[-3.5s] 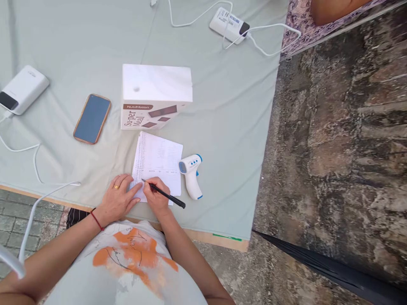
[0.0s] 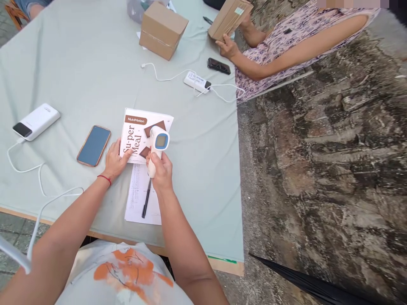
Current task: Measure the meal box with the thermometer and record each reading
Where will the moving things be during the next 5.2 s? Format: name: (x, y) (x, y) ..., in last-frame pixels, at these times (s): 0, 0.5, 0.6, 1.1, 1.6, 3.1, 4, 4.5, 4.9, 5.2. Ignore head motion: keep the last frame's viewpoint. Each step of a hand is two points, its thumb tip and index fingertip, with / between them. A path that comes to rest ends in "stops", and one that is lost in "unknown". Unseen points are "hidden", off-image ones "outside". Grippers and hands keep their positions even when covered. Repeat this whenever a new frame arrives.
black pen: (147, 198) (147, 198) (147, 198) (147, 198) (147, 198) (158, 217) stops
white and blue infrared thermometer: (157, 149) (171, 168) (176, 175) (179, 186) (178, 194) stops
left hand: (131, 149)/(127, 142) (130, 150)/(120, 135) (129, 150)/(118, 133) (129, 148)/(118, 132) (124, 175)/(124, 166) (139, 204)/(139, 186) stops
right hand: (152, 152)/(148, 150) (161, 173)/(158, 169) (166, 180)/(162, 176) (171, 193)/(181, 185) (159, 193)/(160, 188) (142, 205)/(138, 206) stops

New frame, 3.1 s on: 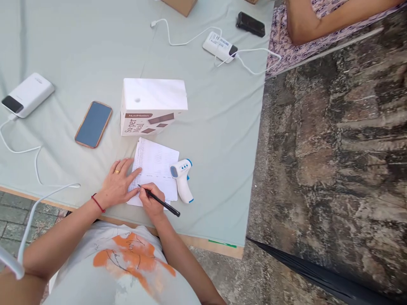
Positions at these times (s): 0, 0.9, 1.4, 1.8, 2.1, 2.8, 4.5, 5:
black pen: (160, 201) (157, 200) (159, 200) (158, 201) (158, 201) (161, 201) (147, 183) (147, 183)
white and blue infrared thermometer: (182, 179) (182, 179) (182, 179) (182, 179) (182, 179) (182, 179) (177, 170) (159, 130)
white Super Meal box: (153, 107) (153, 107) (153, 107) (153, 107) (153, 107) (153, 107) (148, 105) (141, 110)
right hand: (142, 189)/(139, 190) (142, 188)/(138, 190) (143, 188)/(139, 190) (143, 188)/(140, 190) (144, 188)/(140, 190) (145, 189)/(141, 190) (173, 178)/(178, 171) (157, 138)/(148, 143)

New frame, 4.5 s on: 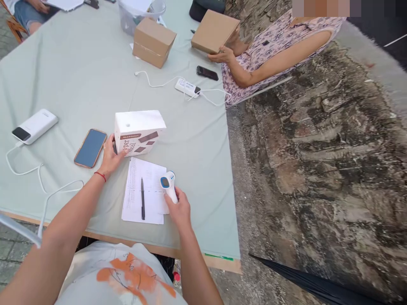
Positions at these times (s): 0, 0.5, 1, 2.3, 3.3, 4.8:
black pen: (142, 199) (142, 199) (142, 199) (142, 199) (146, 196) (155, 217)
white and blue infrared thermometer: (169, 186) (148, 152) hidden (167, 192) (171, 191) (171, 191)
left hand: (129, 148)/(118, 133) (119, 145)/(117, 140) (119, 144)/(119, 140) (122, 149)/(110, 131) (138, 209)/(136, 185) (136, 205)/(137, 188)
right hand: (166, 193)/(171, 187) (147, 158)/(141, 162) unknown

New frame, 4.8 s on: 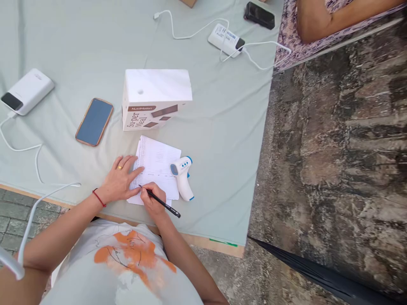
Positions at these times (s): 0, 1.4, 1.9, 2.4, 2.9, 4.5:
black pen: (160, 202) (159, 202) (163, 201) (161, 201) (162, 201) (133, 181)
white Super Meal box: (156, 99) (156, 99) (156, 99) (156, 99) (156, 99) (150, 114)
left hand: (140, 187)/(142, 169) (141, 188)/(143, 169) (140, 188)/(142, 169) (141, 188)/(143, 169) (141, 188)/(143, 169) (129, 125)/(129, 117)

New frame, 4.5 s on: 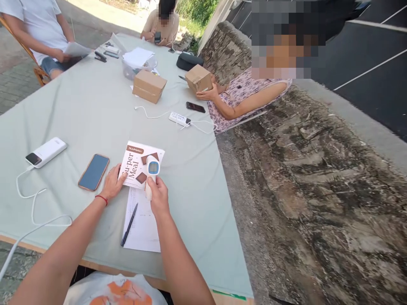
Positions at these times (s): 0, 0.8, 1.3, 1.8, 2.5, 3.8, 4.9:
black pen: (129, 225) (129, 225) (129, 225) (129, 225) (131, 228) (156, 245) (157, 245)
white and blue infrared thermometer: hidden (153, 172) (158, 192) (166, 208) (172, 218) stops
white Super Meal box: (141, 166) (141, 163) (141, 160) (141, 157) (145, 157) stops
left hand: (126, 172)/(126, 166) (128, 172)/(126, 164) (128, 173)/(120, 158) (128, 174)/(115, 158) (124, 207)/(129, 200) unknown

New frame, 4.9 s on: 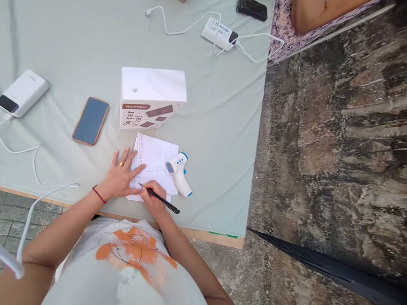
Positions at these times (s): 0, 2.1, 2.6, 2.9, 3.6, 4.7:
black pen: (160, 198) (147, 182) stops
white and blue infrared thermometer: (179, 173) (175, 162) (157, 113) (159, 113) (155, 122) (176, 169)
left hand: (141, 191)/(145, 166) (125, 116)/(116, 103) (125, 117)/(125, 111) (126, 117)/(125, 111) unknown
right hand: (146, 187)/(144, 191) (170, 169)/(174, 163) (152, 116)/(150, 127) (154, 116)/(152, 127) (149, 128)/(148, 129) (171, 177)/(178, 169)

